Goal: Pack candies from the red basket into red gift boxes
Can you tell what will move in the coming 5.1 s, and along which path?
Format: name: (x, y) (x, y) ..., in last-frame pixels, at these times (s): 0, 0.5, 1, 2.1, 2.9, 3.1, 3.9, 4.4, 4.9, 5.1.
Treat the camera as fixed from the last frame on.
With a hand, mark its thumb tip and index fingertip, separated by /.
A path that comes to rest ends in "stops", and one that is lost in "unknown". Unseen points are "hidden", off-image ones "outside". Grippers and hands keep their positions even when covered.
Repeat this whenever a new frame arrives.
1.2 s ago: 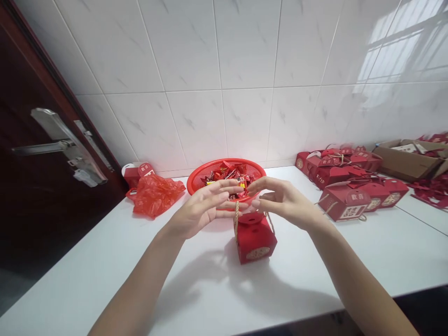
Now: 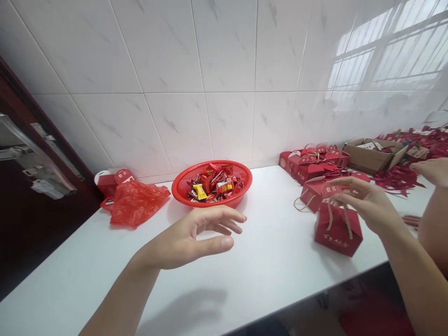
red gift box with rope handles: (338, 230) (342, 219) (336, 216) (336, 216) (336, 216) (336, 216) (336, 216) (336, 216) hidden hidden
red gift box with white interior and cream label: hidden hidden hidden outside (225, 226) (226, 226) (223, 243) (219, 243) (215, 229) (215, 229)
left hand: (234, 243)/(244, 224) (235, 275)/(250, 256) (206, 250)/(215, 242) outside (220, 242)/(220, 247) (223, 238)/(217, 238) (216, 247)/(207, 212) (211, 226)/(220, 216) (211, 180)/(214, 177) (217, 184)/(218, 180)
right hand: (331, 192)/(330, 184) (344, 179)/(342, 179) (268, 237)/(261, 229) (265, 258)/(261, 257) (233, 222)/(230, 204) (244, 222)/(234, 205) (250, 227)/(231, 211) (236, 198)/(228, 192) (226, 198)/(215, 182) (227, 193)/(219, 189)

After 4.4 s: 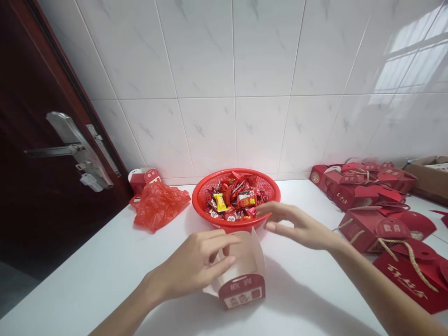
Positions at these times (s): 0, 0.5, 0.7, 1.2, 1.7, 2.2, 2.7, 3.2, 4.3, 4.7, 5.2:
red gift box with white interior and cream label: (238, 272) (236, 247) stops
handful of red wrapped candies: hidden hidden hidden hidden hidden hidden hidden hidden (239, 179) (237, 174) (238, 170)
left hand: (233, 257)/(244, 243) (233, 191)/(237, 187) (239, 195)/(241, 190) (230, 190)/(240, 181) (236, 196)/(240, 196) (236, 197)/(235, 195) (241, 197)/(244, 195) (241, 214)/(244, 202) (246, 185)/(245, 179) (245, 177)/(243, 173) (245, 173)/(242, 168)
right hand: (266, 226)/(255, 214) (248, 213)/(237, 192) (250, 208)/(240, 201) (253, 203)/(254, 200) (259, 195)/(255, 194) (257, 197)/(253, 195) (253, 196)/(250, 194) (252, 196)/(249, 193) (248, 193)/(241, 175) (249, 194)/(243, 179) (253, 189)/(245, 178)

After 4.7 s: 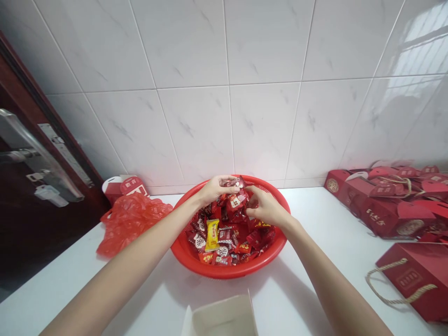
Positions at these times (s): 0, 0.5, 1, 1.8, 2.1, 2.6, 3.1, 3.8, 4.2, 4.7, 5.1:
handful of red wrapped candies: (232, 185) (233, 180) (230, 168) (226, 191) (227, 190) (227, 190) (228, 191) (230, 191) (228, 190) (226, 193) (226, 194)
left hand: (242, 191)/(241, 183) (242, 185)/(240, 176) (240, 171)/(232, 164) (237, 194)/(232, 181) (234, 196)/(231, 177) (234, 204)/(232, 179) (233, 205)/(233, 179) (233, 197)/(232, 180) (227, 185)/(232, 195) (223, 181)/(234, 200) (234, 195)/(233, 198)
right hand: (248, 212)/(241, 191) (253, 206)/(243, 191) (250, 189)/(249, 186) (234, 197)/(240, 202) (232, 197)/(236, 204) (233, 197)/(238, 205) (238, 192)/(242, 198) (243, 193)/(251, 196) (237, 193)/(240, 188) (233, 191)/(237, 194) (234, 193)/(241, 197)

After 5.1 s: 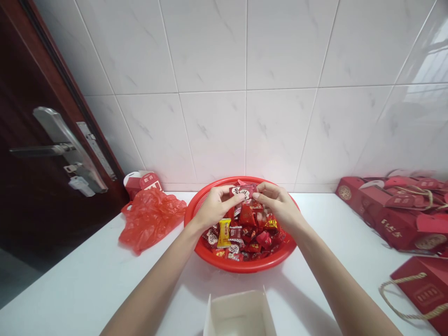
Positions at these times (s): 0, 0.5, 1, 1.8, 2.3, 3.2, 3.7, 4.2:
handful of red wrapped candies: (242, 194) (241, 197) (241, 195) (251, 197) (247, 190) (254, 206) (258, 210) (258, 212)
left hand: (251, 195)/(248, 198) (251, 200)/(246, 203) (250, 201)/(244, 204) (250, 195)/(251, 193) (245, 189)/(247, 186) (214, 238)/(234, 221) (224, 226)/(226, 228) (236, 213)/(241, 207)
right hand: (250, 194)/(255, 197) (248, 196)/(254, 201) (248, 194)/(255, 200) (254, 194)/(261, 198) (255, 194)/(251, 183) (248, 196)/(252, 201) (248, 195)/(252, 201) (246, 196)/(253, 207)

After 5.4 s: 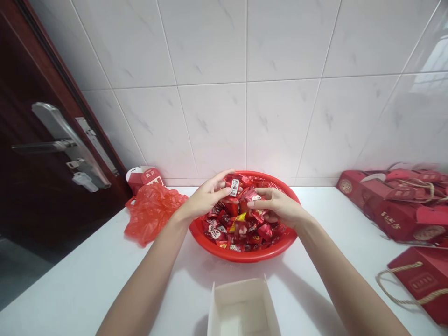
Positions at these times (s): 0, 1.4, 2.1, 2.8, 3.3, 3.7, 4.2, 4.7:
red gift box with white interior and cream label: (242, 310) (242, 310) (242, 310) (242, 310) (242, 310) (242, 310) (242, 310) (249, 334)
handful of red wrapped candies: (255, 201) (250, 201) (253, 197) (260, 192) (266, 189) (268, 189) (268, 199) (282, 302)
left hand: (234, 189)/(236, 170) (237, 203)/(252, 181) (208, 207)/(225, 201) (216, 209)/(224, 205) (235, 198)/(239, 196) (243, 210)/(256, 207) (249, 208)/(241, 189) outside/(244, 304)
right hand: (245, 206)/(252, 202) (246, 205)/(242, 188) (248, 205)/(248, 190) (258, 194)/(257, 188) (264, 180)/(262, 180) (263, 183)/(265, 181) (263, 198)/(262, 193) outside/(280, 318)

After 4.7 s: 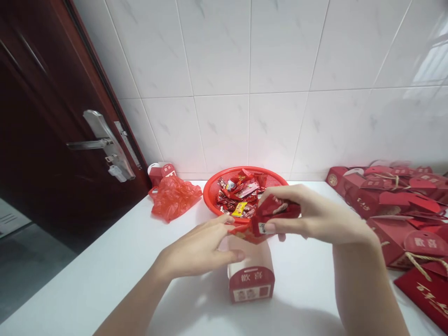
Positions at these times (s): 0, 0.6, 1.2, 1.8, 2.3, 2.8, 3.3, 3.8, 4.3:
red gift box with white interior and cream label: (250, 271) (254, 274) (253, 279) (254, 288) (256, 286) (250, 273) (246, 271) (248, 272) (259, 268)
handful of red wrapped candies: (267, 219) (248, 245) (246, 258) (245, 271) (251, 274) (251, 274) hidden hidden hidden
left hand: (245, 254)/(247, 242) (238, 287)/(243, 249) (237, 290)/(239, 261) (236, 301)/(246, 248) (237, 298)/(250, 239) (251, 270)/(251, 244) (246, 245)/(259, 238) (248, 269)/(246, 264) (264, 266)/(261, 262)
right hand: (265, 225)/(266, 222) (249, 245)/(245, 247) (251, 262)/(247, 263) (252, 265)/(251, 278) (265, 252)/(262, 257) (260, 273)/(258, 270) (259, 295)/(256, 279) (263, 271)/(261, 253) (248, 295)/(258, 245)

